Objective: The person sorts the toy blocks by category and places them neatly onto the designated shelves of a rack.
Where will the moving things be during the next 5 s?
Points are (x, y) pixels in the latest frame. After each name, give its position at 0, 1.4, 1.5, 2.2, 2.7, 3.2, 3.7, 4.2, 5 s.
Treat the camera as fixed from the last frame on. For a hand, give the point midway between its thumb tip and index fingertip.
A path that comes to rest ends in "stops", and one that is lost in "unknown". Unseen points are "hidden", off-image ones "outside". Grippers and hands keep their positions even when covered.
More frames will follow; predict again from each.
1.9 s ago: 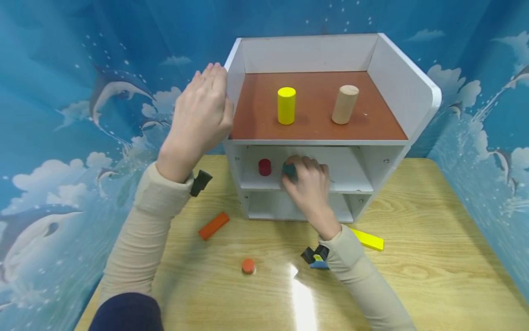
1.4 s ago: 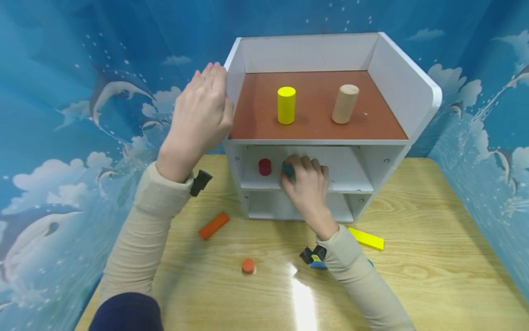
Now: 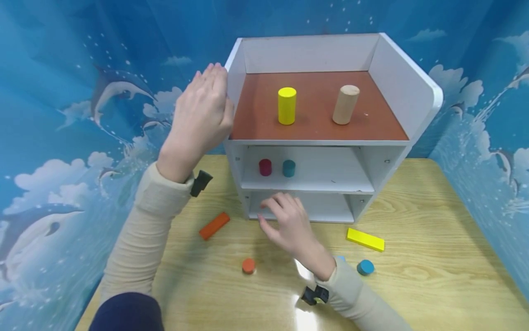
short orange cylinder block: (249, 266) (248, 265) (248, 265) (248, 267) (249, 266) (251, 256) (257, 236) (274, 209) (314, 173)
right hand: (260, 212) (243, 267) (243, 267) (247, 272) (246, 271) (248, 260) (255, 239) (271, 212) (310, 172)

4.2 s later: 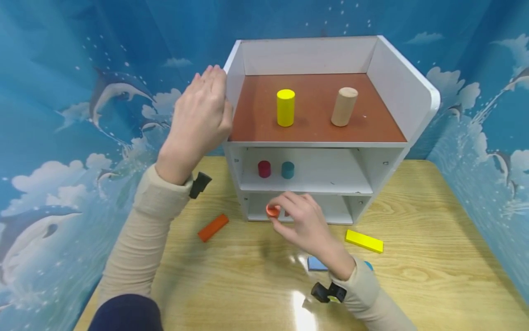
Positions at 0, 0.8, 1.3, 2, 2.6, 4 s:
short orange cylinder block: (273, 211) (312, 175) stops
right hand: (270, 213) (308, 174) (313, 171) (319, 176) (336, 195) (366, 266)

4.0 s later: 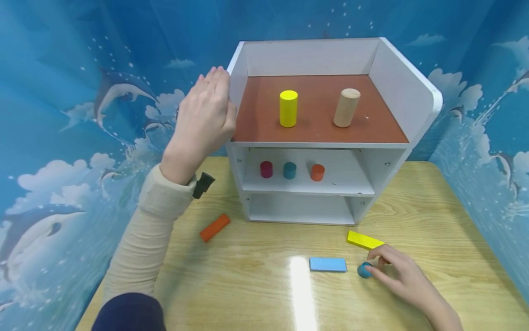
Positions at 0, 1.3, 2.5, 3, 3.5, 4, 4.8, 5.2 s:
short blue cylinder block: (365, 270) (367, 261) (358, 191) (352, 174) stops
right hand: (368, 267) (366, 267) (358, 195) (351, 173) (348, 173) (347, 173) (352, 178) (348, 196)

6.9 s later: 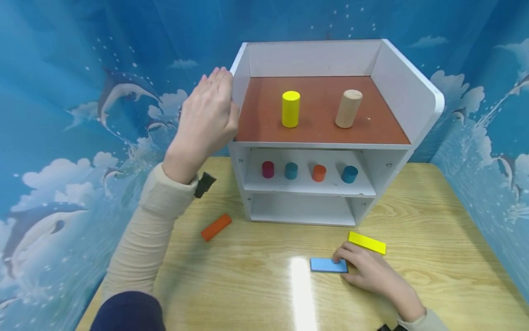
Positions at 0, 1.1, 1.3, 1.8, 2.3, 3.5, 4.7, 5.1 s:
flat light blue rectangular block: (329, 265) (323, 254) (318, 245) (301, 217) (282, 208) (275, 204) stops
right hand: (338, 271) (330, 264) (324, 255) (303, 228) (281, 216) (271, 209) (253, 219) (230, 228)

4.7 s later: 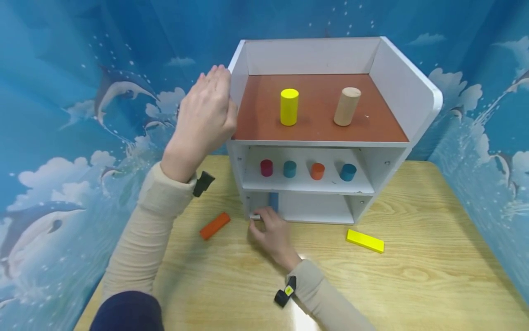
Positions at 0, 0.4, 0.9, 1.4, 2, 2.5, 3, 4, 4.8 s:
flat orange rectangular block: (215, 226) (215, 226) (211, 229) (211, 229) (213, 234) (216, 239) (219, 240) (242, 232) (287, 208)
right hand: (252, 218) (229, 227) (214, 229) (215, 230) (216, 237) (217, 243) (222, 247) (246, 243) (288, 219)

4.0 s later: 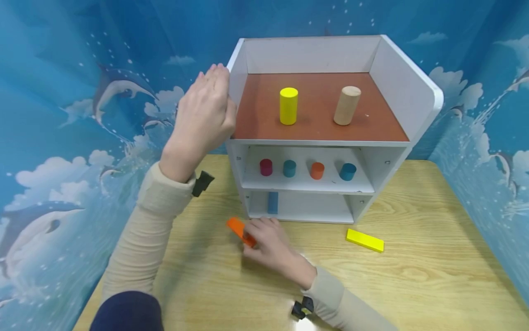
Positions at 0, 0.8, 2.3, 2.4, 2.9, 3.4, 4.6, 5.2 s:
flat orange rectangular block: (241, 232) (287, 208) (299, 203) stops
right hand: (245, 242) (287, 219) (296, 204) (296, 204) (295, 205) (296, 208) (354, 230) (379, 241)

